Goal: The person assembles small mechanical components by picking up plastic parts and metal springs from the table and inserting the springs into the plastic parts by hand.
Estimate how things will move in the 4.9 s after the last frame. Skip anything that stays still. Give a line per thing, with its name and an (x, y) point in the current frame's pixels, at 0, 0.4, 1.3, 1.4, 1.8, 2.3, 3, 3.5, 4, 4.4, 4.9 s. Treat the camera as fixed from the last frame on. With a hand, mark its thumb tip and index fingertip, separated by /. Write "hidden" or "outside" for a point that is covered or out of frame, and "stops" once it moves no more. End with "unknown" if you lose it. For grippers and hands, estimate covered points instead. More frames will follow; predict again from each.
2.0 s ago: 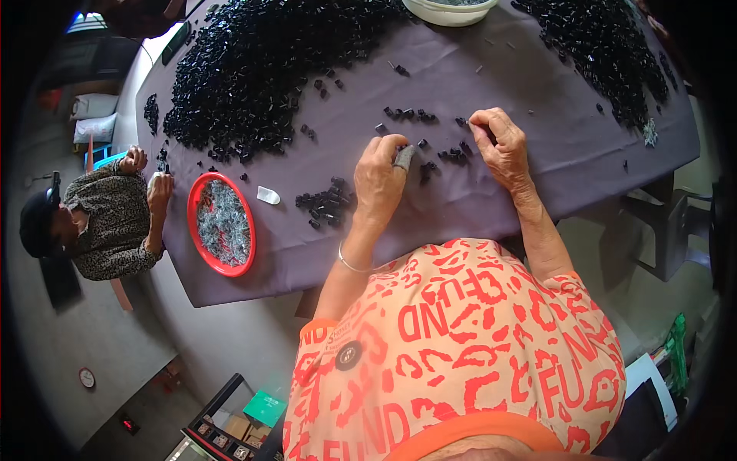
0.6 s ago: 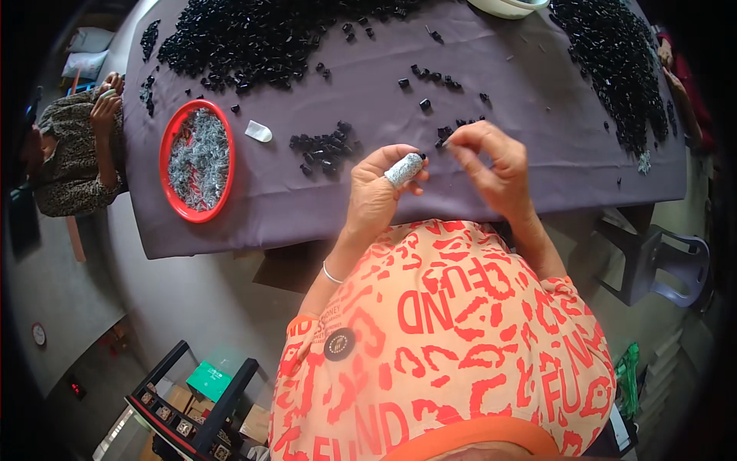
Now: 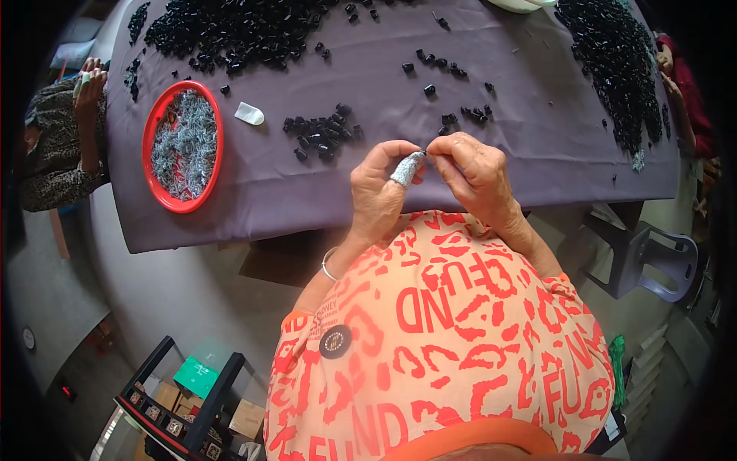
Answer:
small black plastic insert: (423, 152) (423, 154) (389, 139) (380, 139) (404, 138) (419, 144) (417, 146) (422, 151) (425, 153) (431, 153) (424, 149)
black plastic cap: (430, 90) (430, 90) (432, 93) (432, 93) (445, 108) (452, 127) (445, 138) (439, 148) (433, 151) (437, 153) (429, 149)
small metal spring: (426, 153) (425, 156) (416, 146) (415, 144) (411, 139) (426, 143) (424, 144) (429, 149) hidden hidden hidden
left hand: (415, 161)/(416, 151) (416, 160)/(415, 153) (383, 143)/(386, 138) (371, 141)/(374, 136) (396, 141)/(401, 138) (408, 148)/(412, 142) (408, 151)/(409, 143) (414, 157)/(415, 149) (419, 160)/(418, 150) (424, 160)/(425, 152) (414, 155)/(415, 141)
right hand: (436, 155)/(435, 147) (434, 159)/(435, 154) (445, 95)/(438, 83) (437, 96)/(433, 85) (449, 108)/(440, 99) (456, 129)/(445, 115) (448, 147)/(446, 131) (445, 156)/(444, 141) (442, 162)/(439, 148) (442, 160)/(440, 150) (436, 152)/(428, 132)

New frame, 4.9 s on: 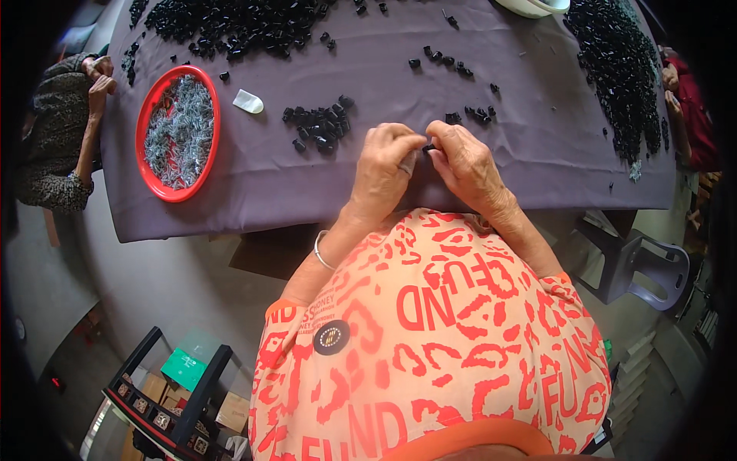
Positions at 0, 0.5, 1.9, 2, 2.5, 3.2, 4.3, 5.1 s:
left hand: (414, 153)/(417, 139) (424, 148)/(423, 150) (412, 162)/(409, 155) (410, 155)/(410, 146) (323, 129)/(324, 114) (403, 139)/(402, 125) (426, 132)/(423, 121) (409, 127)/(412, 116)
right hand: (437, 151)/(430, 130) (437, 154)/(430, 136) (385, 177)/(374, 128) (391, 171)/(380, 129) (487, 90)/(491, 83) (516, 60)/(519, 57) (501, 94)/(506, 94) (501, 96)/(505, 94)

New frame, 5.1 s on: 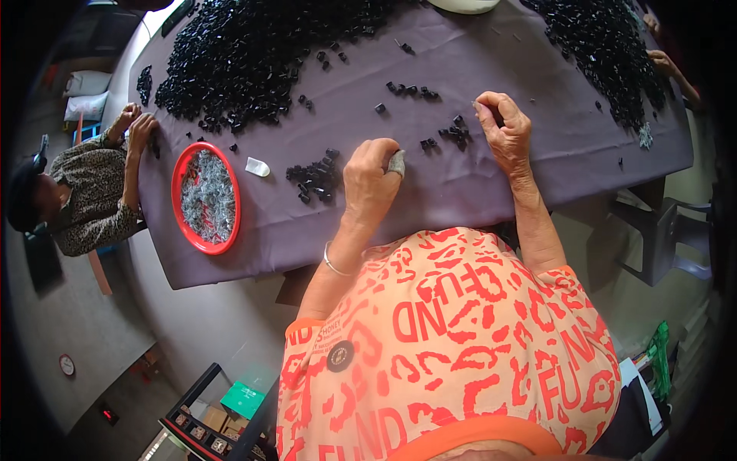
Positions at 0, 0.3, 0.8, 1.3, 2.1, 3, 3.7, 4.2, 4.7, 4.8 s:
small black plastic insert: hidden hidden (401, 166) (399, 176) (413, 177) (393, 182) (394, 183) (397, 171) (398, 178) (399, 179)
black plastic cap: (380, 108) (380, 108) (380, 108) (380, 108) (380, 108) (387, 107) (407, 139) (418, 164) (415, 174) (416, 173)
small metal spring: (474, 105) (478, 105) (410, 162) (408, 175) (420, 176) hidden hidden (408, 167) (410, 174) (411, 174)
left hand: (399, 158)/(398, 148) (396, 160)/(395, 148) (388, 172)/(395, 158) (398, 184)/(400, 170) (408, 180)/(411, 172) (388, 182)/(399, 176) (390, 183)/(397, 178) (391, 174)/(396, 167) (398, 181)/(400, 172) (399, 182)/(400, 173)
right hand: (479, 104)/(481, 101) (485, 106)/(484, 102) (419, 164)/(418, 159) (418, 175)/(417, 171) (428, 180)/(428, 176) (400, 110)/(391, 100) (416, 138)/(409, 128) (430, 166)/(424, 154) (429, 176)/(423, 165) (430, 175)/(423, 164)

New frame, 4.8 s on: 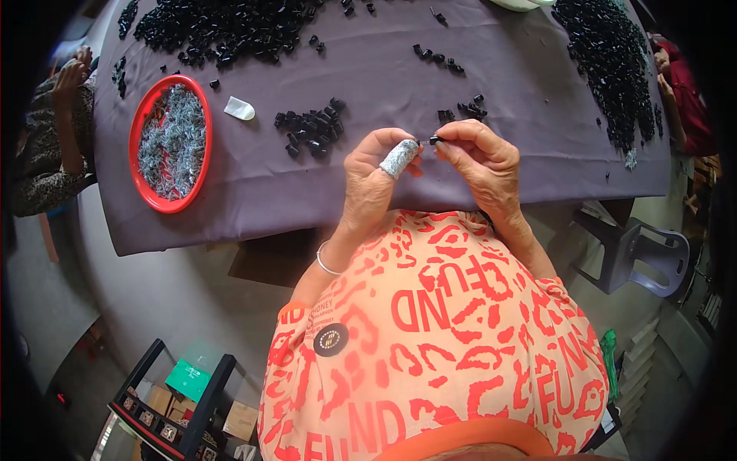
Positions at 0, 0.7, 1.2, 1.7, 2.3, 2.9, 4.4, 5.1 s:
left hand: (409, 148)/(410, 139) (406, 146)/(406, 139) (403, 148)/(405, 140) (405, 147)/(405, 139) (406, 152)/(406, 142) (410, 155)/(411, 145) (424, 138)/(421, 139) (412, 150)/(404, 137)
right hand: (443, 147)/(439, 134) (450, 142)/(443, 127) (451, 137)/(439, 124) (447, 137)/(443, 122) (440, 146)/(436, 134) (432, 156)/(428, 143) (434, 149)/(428, 121) (380, 171)/(366, 122)

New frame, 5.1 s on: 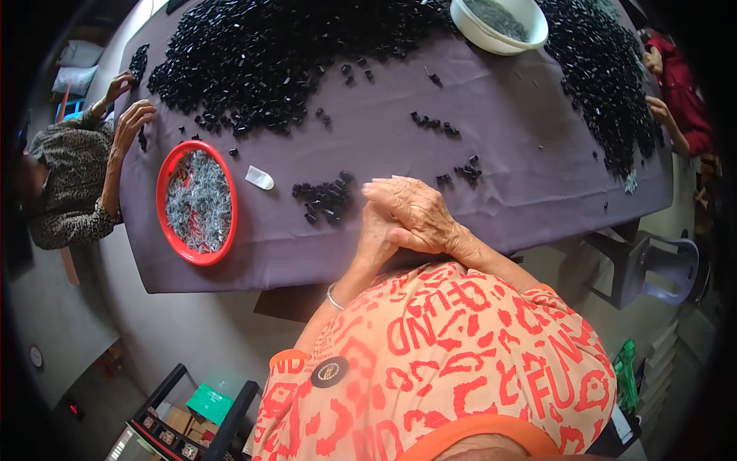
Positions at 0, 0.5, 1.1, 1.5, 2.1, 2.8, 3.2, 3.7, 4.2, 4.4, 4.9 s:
small black plastic insert: (441, 181) (441, 181) (441, 181) (441, 181) (441, 181) (411, 189) (417, 205) (414, 213) (412, 222) (417, 214) (413, 216)
small metal spring: hidden hidden hidden hidden (487, 154) (483, 156) (422, 201) (418, 209) (415, 219) stops
left hand: (414, 209)/(407, 197) (399, 210)/(397, 202) (316, 196)/(314, 185) (318, 191)/(313, 174) (423, 185)/(423, 169) (399, 193)/(404, 181) (407, 207)/(412, 192) (407, 215)/(411, 201) (406, 223)/(410, 211) stops
right hand: (385, 236)/(370, 191) (500, 154)/(503, 145) (533, 138)/(534, 135) (530, 80)/(532, 79) (490, 155)/(491, 151) (487, 160)/(485, 155) (433, 202)/(432, 197) (428, 210)/(426, 206) (423, 220)/(423, 217) stops

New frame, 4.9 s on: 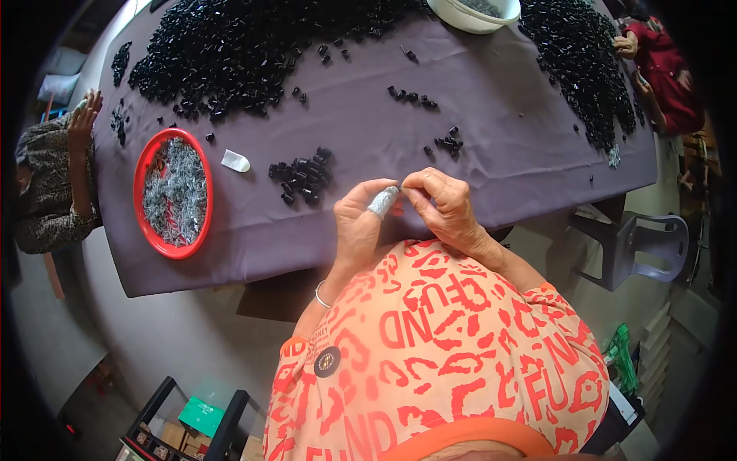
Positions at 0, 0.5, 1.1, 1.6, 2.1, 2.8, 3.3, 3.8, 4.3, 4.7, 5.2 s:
black plastic cap: hidden hidden hidden hidden hidden (440, 103) (425, 123) (422, 139) (422, 172) (415, 181) (413, 186)
left hand: (391, 193)/(394, 182) (394, 184)/(395, 170) (395, 185)/(398, 174) (383, 180)/(392, 171) (386, 183)/(395, 174) (387, 186)/(393, 177) (387, 187)/(393, 179) (386, 182)/(392, 173) (390, 182)/(391, 169) (397, 191)/(398, 177) (398, 198)/(398, 182)
right hand: (408, 188)/(409, 185) (419, 181)/(414, 172) (411, 180)/(411, 177) (422, 98)/(420, 85) (422, 115)/(423, 105) (447, 110)/(445, 98) (427, 130)/(426, 117) (431, 146)/(427, 134) (426, 177)/(424, 166) (423, 187)/(419, 176) (420, 191)/(417, 183)

